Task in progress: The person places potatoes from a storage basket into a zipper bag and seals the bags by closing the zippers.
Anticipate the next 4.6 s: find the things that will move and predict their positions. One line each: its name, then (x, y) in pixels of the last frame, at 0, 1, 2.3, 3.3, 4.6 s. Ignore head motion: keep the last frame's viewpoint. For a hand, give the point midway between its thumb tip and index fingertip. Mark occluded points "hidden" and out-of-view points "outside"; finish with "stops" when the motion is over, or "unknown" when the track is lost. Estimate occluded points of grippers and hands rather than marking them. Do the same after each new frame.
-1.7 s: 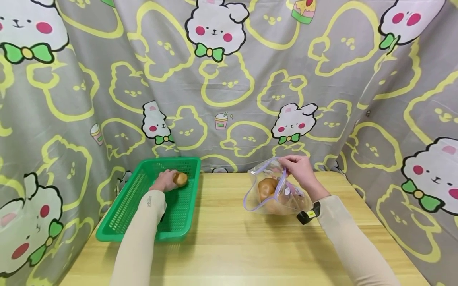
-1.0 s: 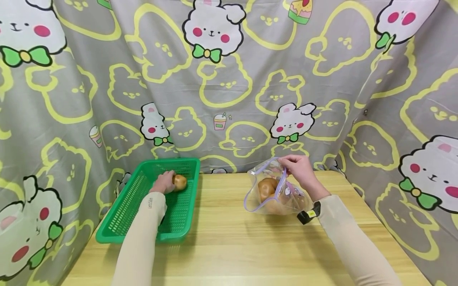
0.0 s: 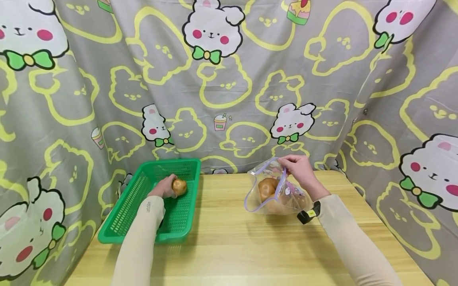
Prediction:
brown potato: (180, 188) (179, 181) (221, 171) (265, 189) (274, 185)
left hand: (176, 190) (179, 184) (223, 171) (264, 190) (273, 186)

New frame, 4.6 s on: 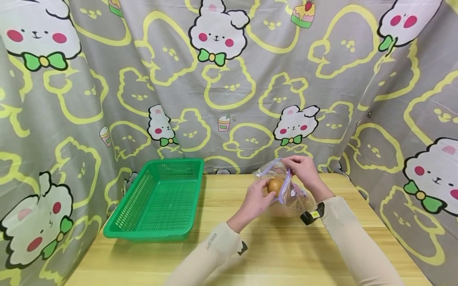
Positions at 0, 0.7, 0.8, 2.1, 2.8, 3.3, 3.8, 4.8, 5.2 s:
brown potato: (276, 186) (280, 183) (280, 183) (267, 181) (254, 178) (251, 182) (253, 186) (260, 190) (260, 191)
clear zipper bag of potatoes: (284, 193) (280, 193) (280, 193) (270, 189) (256, 186) (254, 187) (257, 189) (263, 191) (264, 191)
left hand: (275, 187) (261, 177) (260, 176) (237, 162) (224, 161) (220, 165) (222, 165) (230, 166) (231, 165)
right hand: (284, 162) (284, 162) (284, 163) (288, 178) (293, 186) (299, 179) (304, 171) (302, 157) (270, 162)

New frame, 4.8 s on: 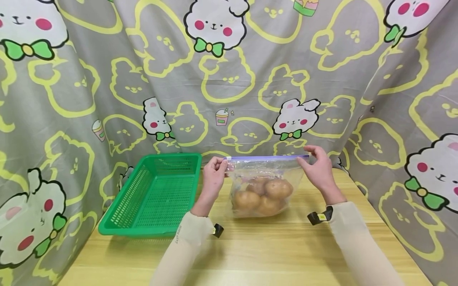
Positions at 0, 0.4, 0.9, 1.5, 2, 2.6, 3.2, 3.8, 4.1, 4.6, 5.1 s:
right hand: (302, 153) (270, 158) (240, 160) (232, 163) (237, 163) (241, 164) (256, 164) (274, 165) (282, 164) (293, 165) (305, 165)

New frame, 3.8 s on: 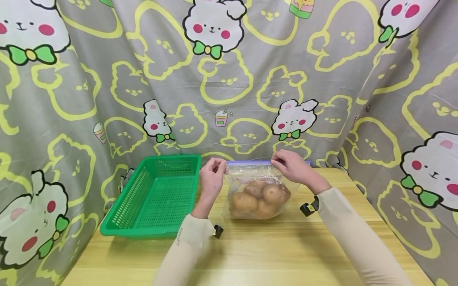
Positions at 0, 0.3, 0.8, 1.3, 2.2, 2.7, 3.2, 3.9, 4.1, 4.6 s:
clear zipper bag of potatoes: (261, 190) (261, 190) (261, 189) (261, 189) (261, 187) (257, 182) (253, 183) (249, 184) stops
left hand: (226, 163) (226, 163) (225, 163) (225, 163) (222, 153) (224, 157) (231, 174) (233, 183) stops
right hand: (273, 164) (281, 164) (292, 164) (303, 164) (303, 157) (291, 149) (275, 165) (264, 180) stops

